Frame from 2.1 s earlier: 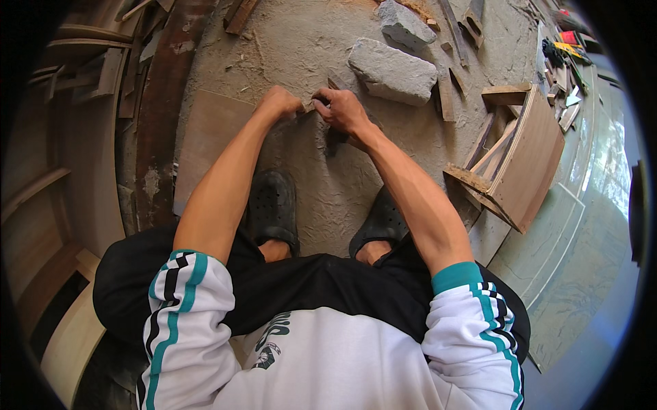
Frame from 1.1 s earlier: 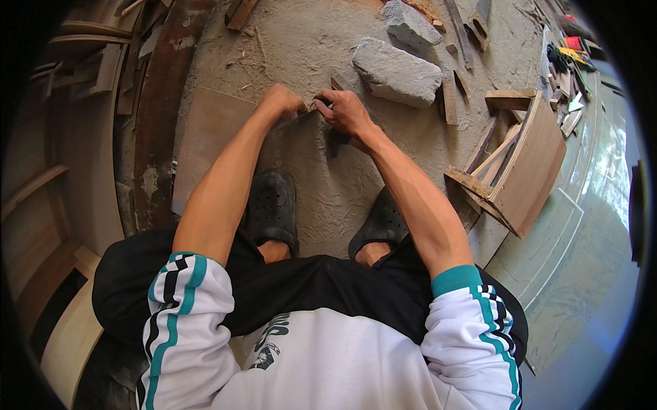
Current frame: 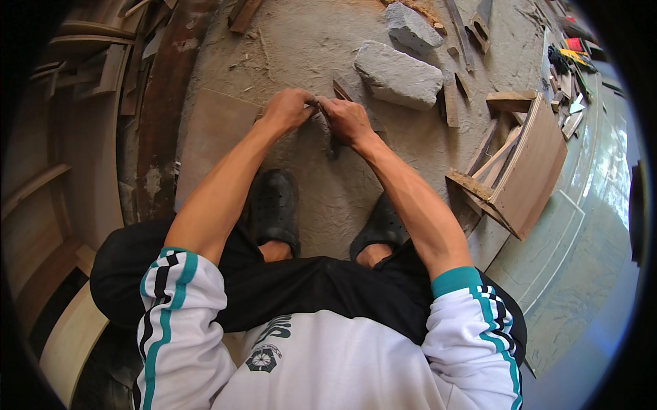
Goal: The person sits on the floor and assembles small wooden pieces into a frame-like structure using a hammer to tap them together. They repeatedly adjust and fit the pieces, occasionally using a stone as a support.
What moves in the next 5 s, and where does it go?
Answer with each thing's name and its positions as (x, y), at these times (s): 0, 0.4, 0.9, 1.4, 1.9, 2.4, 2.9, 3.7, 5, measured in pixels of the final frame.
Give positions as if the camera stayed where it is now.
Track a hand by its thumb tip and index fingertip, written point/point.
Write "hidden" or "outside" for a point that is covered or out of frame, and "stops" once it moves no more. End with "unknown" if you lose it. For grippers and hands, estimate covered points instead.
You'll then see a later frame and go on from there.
thin wooden strip: (313, 107) (307, 111) (284, 138) (280, 150) (281, 160) (283, 166) (280, 177) (276, 167) (282, 170)
left hand: (315, 109)/(315, 102) (312, 112)/(311, 103) (300, 128)/(290, 119) (302, 128)/(288, 116) (302, 138)/(292, 125) (297, 145)/(288, 140) (302, 145)/(294, 135) (292, 142)/(289, 137) (295, 140)/(295, 136)
right hand: (326, 109)/(326, 107) (326, 113)/(327, 112) (320, 110)/(325, 110) (317, 108)/(318, 108) (320, 105)/(326, 104) (314, 124)/(316, 121) (320, 132)/(315, 128) (313, 117)/(308, 108) (307, 134)/(312, 126)

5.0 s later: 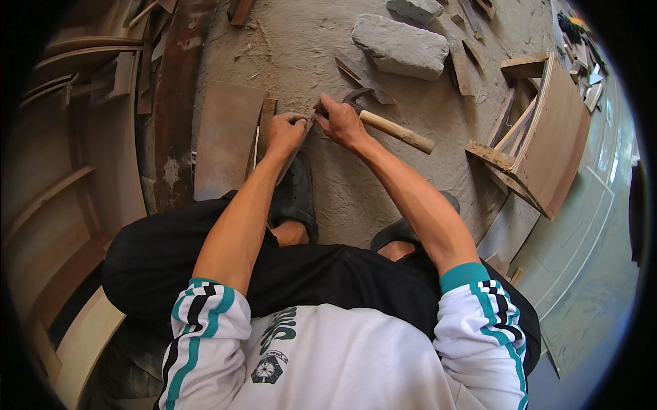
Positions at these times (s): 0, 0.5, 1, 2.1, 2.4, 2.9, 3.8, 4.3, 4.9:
left hand: (305, 121)/(305, 118) (303, 125)/(304, 119) (300, 125)/(304, 118) (298, 124)/(301, 122) (303, 124)/(305, 118) (304, 124)/(307, 118) (310, 120)/(310, 114) (315, 123)/(318, 117) (316, 122)/(320, 117)
right hand: (316, 114)/(320, 106) (316, 112)/(321, 103) (331, 97)/(332, 92) (317, 114)/(315, 108) (314, 115)/(313, 112) (315, 116)/(315, 114) (322, 126)/(310, 115) (325, 125)/(322, 118) (323, 115)/(327, 113)

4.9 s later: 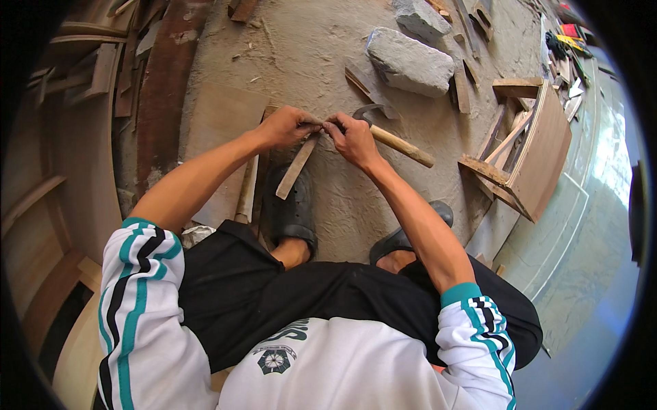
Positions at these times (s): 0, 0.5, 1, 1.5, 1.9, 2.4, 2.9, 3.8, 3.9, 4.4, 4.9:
claw hammer with wooden handle: (388, 138) (388, 138) (388, 138) (388, 138) (388, 138) (388, 138) (388, 138) (377, 135) (376, 133) (376, 136) (374, 147)
right hand: (326, 125)/(329, 123) (322, 128)/(327, 123) (326, 130)/(328, 122) (324, 128)/(329, 124) (326, 129)/(331, 124) (328, 129)/(329, 125) (336, 124)/(332, 114) (375, 148)/(384, 142) (376, 147)/(386, 143) (373, 152)/(383, 146) (363, 153)/(370, 153)

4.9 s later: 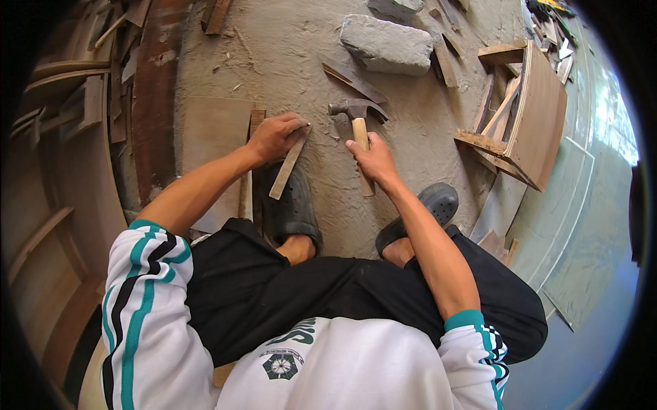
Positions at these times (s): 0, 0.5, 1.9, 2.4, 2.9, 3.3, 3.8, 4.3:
thin wooden strip: (289, 162) (289, 164) (288, 165) (282, 171) (297, 136) (305, 119) (314, 118) (315, 119)
claw hammer with wooden handle: (360, 133) (351, 132) (337, 136) (333, 134) (344, 117) (366, 111) (370, 118) (368, 121)
left hand: (305, 131)/(308, 124) (305, 133)/(307, 125) (303, 134)/(304, 126) (303, 141)/(297, 128) (300, 140)/(292, 127) (305, 131)/(303, 113) (313, 128)/(303, 120) (302, 128)/(299, 123)
right hand: (351, 142)/(359, 141) (342, 144)/(352, 134) (332, 149)/(343, 139) (322, 145)/(333, 143) (334, 127)/(345, 124) (356, 119)/(366, 115) (361, 128)/(369, 121) (360, 131)/(368, 121)

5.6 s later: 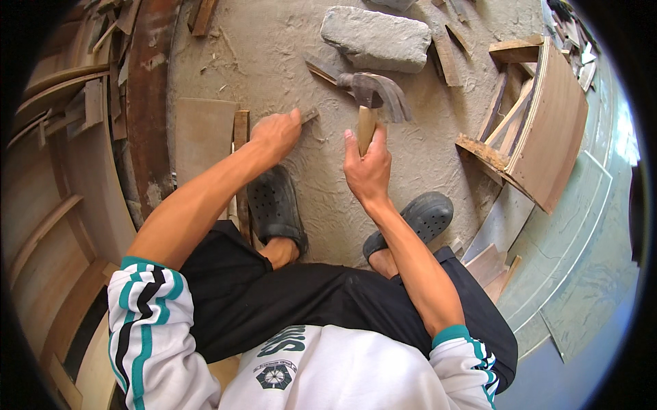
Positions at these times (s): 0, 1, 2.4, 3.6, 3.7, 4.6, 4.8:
thin wooden strip: (304, 119) (303, 91) (533, 142) (563, 140) (569, 140) (590, 145) (590, 152)
claw hammer with wooden handle: (366, 121) (357, 115) (399, 167) stops
left hand: (293, 128)/(286, 123) (305, 103)/(302, 81) (515, 176)/(504, 123) (554, 158)/(554, 116) (553, 159)/(558, 108) (566, 152)/(592, 111) (569, 160)/(596, 121)
right hand: (348, 134)/(364, 121) (356, 132)/(364, 119) (598, 82)/(567, 66) (578, 202)/(597, 204) (592, 196)/(611, 207) (597, 184)/(601, 154) (593, 187)/(600, 166)

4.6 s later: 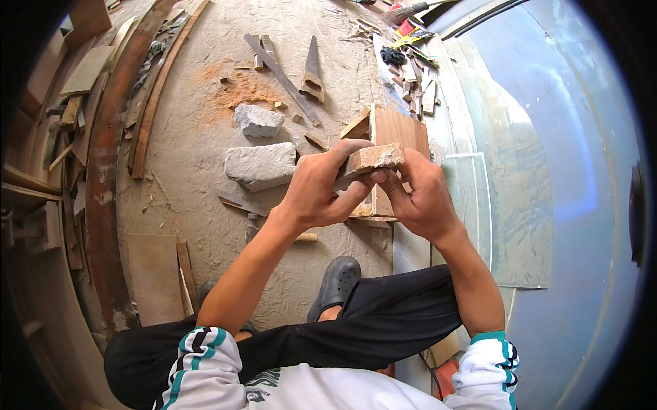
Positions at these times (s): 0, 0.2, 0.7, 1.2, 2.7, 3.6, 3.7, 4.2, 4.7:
thin wooden strip: (368, 164) (371, 166) (367, 160) (351, 171) (209, 237) (210, 243) stops
claw hammer with wooden handle: (287, 235) (287, 235) (287, 235) (287, 235) (265, 236) (243, 227) (245, 220) (248, 214) (252, 219)
flat brown wooden slat: hidden hidden hidden (390, 162) (261, 222) (258, 250) (260, 247) (256, 237) (256, 244)
left hand: (361, 176)/(365, 148) (365, 178)/(367, 151) (366, 180)/(359, 148) (359, 148)/(364, 161) (217, 246)/(200, 255) (205, 257)/(192, 252) stops
right hand: (374, 176)/(375, 162) (377, 179)/(381, 167) (375, 174)/(375, 168) (372, 163)/(377, 169) (271, 236)/(271, 229) (236, 221)/(240, 235) (240, 215)/(242, 229) (239, 211)/(240, 221) (238, 218)/(240, 225)

